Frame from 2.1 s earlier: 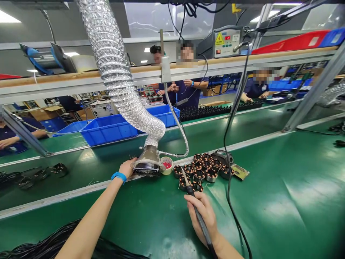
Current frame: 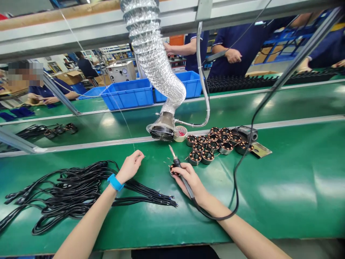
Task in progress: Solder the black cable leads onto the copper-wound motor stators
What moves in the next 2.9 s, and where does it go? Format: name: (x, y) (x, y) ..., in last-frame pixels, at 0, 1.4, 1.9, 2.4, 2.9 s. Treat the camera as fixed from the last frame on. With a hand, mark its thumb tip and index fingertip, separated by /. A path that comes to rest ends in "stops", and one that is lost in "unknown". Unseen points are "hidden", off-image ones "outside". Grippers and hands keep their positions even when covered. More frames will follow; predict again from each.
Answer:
soldering iron: (182, 175) (174, 170) stops
copper-wound motor stator: (175, 170) (167, 168) (164, 167) stops
thin solder wire: (112, 95) (121, 97) (109, 99) (112, 103) (112, 103)
left hand: (143, 156)/(143, 160) (161, 160)/(161, 169) (163, 161)/(162, 166) (115, 169)/(121, 168) (91, 168)/(101, 162)
right hand: (177, 176)/(172, 170) (169, 177)/(165, 166) (169, 175)/(165, 164) stops

